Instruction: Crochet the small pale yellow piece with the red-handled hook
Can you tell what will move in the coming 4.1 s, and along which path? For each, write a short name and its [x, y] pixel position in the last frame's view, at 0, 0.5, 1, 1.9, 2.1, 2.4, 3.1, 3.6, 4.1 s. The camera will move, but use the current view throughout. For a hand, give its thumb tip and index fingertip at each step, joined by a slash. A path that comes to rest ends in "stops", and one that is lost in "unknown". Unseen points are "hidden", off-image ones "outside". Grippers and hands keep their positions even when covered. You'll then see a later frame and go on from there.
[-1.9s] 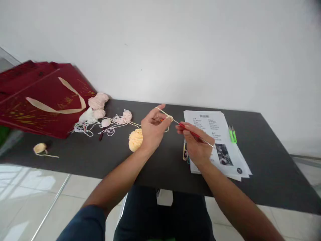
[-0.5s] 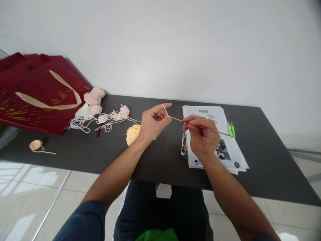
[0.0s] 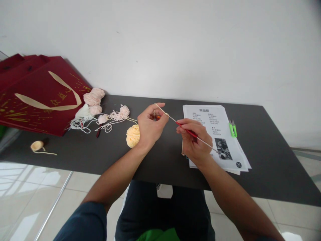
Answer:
red-handled crochet hook: [187, 130] [191, 131] [202, 121] [194, 119] [192, 119] [192, 120] [192, 120] [189, 137] [197, 121]
small pale yellow crochet piece: [166, 115] [167, 118] [170, 126] [173, 119] [171, 119] [171, 119] [173, 118] [173, 116] [172, 119]
left hand: [168, 114]/[165, 104] [168, 119]/[170, 107] [173, 126]/[177, 114] [178, 119]/[175, 115] [174, 118]/[173, 115] [175, 118]/[174, 109] [178, 119]/[174, 105] [174, 114]/[170, 103] [176, 119]/[174, 105]
right hand: [180, 131]/[181, 128] [181, 129]/[179, 126] [192, 121]/[193, 120] [191, 117]/[189, 117] [190, 117]/[188, 118] [189, 116]/[188, 117] [187, 116]/[186, 116] [178, 130]/[176, 122] [189, 119]/[192, 118]

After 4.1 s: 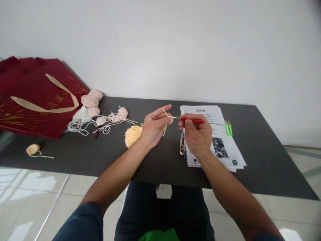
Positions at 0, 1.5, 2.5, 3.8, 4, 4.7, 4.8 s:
small pale yellow crochet piece: [170, 119] [164, 126] [165, 122] [171, 120] stops
left hand: [173, 119]/[171, 106] [167, 126]/[174, 116] [167, 123]/[173, 107] [175, 121]/[173, 108] [174, 120]/[171, 104] [171, 119]/[169, 106] [171, 119]/[169, 106]

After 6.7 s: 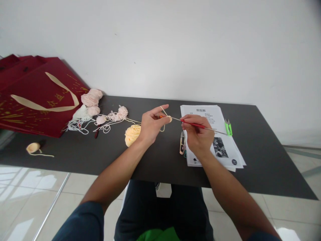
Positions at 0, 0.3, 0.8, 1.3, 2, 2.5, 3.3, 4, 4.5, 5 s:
red-handled crochet hook: [195, 125] [196, 122] [196, 118] [197, 119] [192, 118] [189, 118] [189, 119] [188, 124] [196, 118] [198, 121]
left hand: [172, 118]/[168, 105] [168, 119]/[172, 111] [170, 122]/[171, 109] [172, 120]/[172, 109] [174, 119]/[173, 114] [173, 119]/[173, 112] [174, 117]/[168, 106] stops
right hand: [183, 123]/[185, 122] [185, 120]/[187, 120] [188, 118]/[192, 118] [189, 117]/[193, 118] [188, 115]/[188, 116] [185, 115]/[184, 117] [187, 115]/[185, 116] [179, 123]/[178, 117] [188, 117]/[190, 116] [188, 119]/[192, 118]

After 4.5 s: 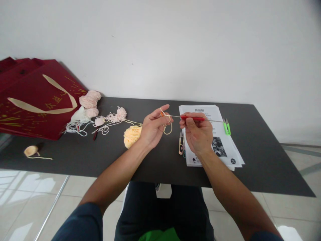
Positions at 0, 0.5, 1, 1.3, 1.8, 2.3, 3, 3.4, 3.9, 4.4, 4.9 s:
red-handled crochet hook: [194, 118] [196, 121] [195, 121] [195, 121] [186, 119] [184, 120] [195, 123] [193, 124] [185, 132] [181, 130] [187, 123]
small pale yellow crochet piece: [168, 118] [166, 118] [165, 123] [163, 126] [169, 119] [168, 121] [166, 119] [165, 118] [164, 115] [165, 114] [167, 116]
left hand: [171, 118]/[169, 106] [169, 118]/[167, 106] [167, 122]/[171, 113] [164, 124]/[170, 118] [174, 121]/[173, 117] [171, 121]/[172, 110] [168, 119]/[168, 110] [168, 118]/[168, 111] [165, 115]/[162, 108] [168, 114]/[161, 106] [170, 116]/[167, 105]
right hand: [186, 118]/[188, 116] [186, 120]/[190, 119] [187, 120]/[189, 119] [185, 122]/[188, 121] [183, 117]/[182, 116] [180, 118]/[180, 118] [186, 121]/[188, 121] [184, 123]/[187, 122] [177, 129]/[177, 126] [173, 129]/[174, 123] [179, 122]/[180, 118]

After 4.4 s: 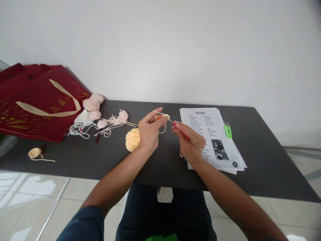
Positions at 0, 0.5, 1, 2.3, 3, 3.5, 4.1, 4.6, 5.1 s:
red-handled crochet hook: [183, 133] [188, 126] [193, 128] [191, 121] [188, 121] [186, 126] [187, 129] [196, 123] [197, 125]
small pale yellow crochet piece: [166, 117] [168, 119] [168, 122] [170, 122] [169, 121] [169, 121] [169, 120] [168, 122] [165, 127]
left hand: [169, 117]/[163, 109] [171, 119]/[168, 108] [169, 121]/[168, 111] [173, 123]/[171, 118] [172, 123]/[172, 110] [173, 121]/[171, 112] [171, 119]/[169, 110] [172, 122]/[171, 110] [169, 126]/[172, 117]
right hand: [174, 131]/[175, 126] [180, 125]/[181, 121] [182, 127]/[183, 125] [187, 119]/[187, 119] [184, 119]/[184, 119] [180, 125]/[179, 121] [178, 127]/[179, 122] [188, 122]/[191, 121] [189, 124]/[192, 123]

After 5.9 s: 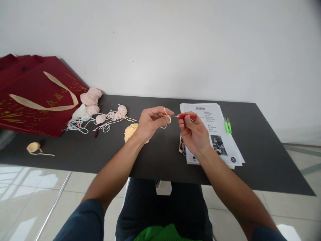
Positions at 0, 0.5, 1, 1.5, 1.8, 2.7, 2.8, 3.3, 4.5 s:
red-handled crochet hook: [187, 116] [185, 117] [182, 113] [188, 110] [184, 105] [187, 115] [188, 117] [180, 110] [192, 99]
small pale yellow crochet piece: [168, 119] [170, 119] [167, 117] [170, 116] [168, 112] [171, 119] [172, 119] [164, 114] [162, 111]
left hand: [172, 120]/[172, 114] [174, 119]/[175, 115] [170, 113]/[170, 111] [176, 112]/[175, 109] [172, 107]/[172, 106] [174, 115]/[174, 113] [174, 115]/[175, 114] [167, 111]/[166, 109] [166, 102]/[166, 100]
right hand: [185, 115]/[185, 115] [182, 115]/[182, 115] [180, 119]/[180, 110] [167, 122]/[165, 121] [167, 129]/[165, 129] [170, 122]/[171, 123] [173, 121]/[172, 123] [173, 125]/[174, 118] [161, 135]/[161, 140]

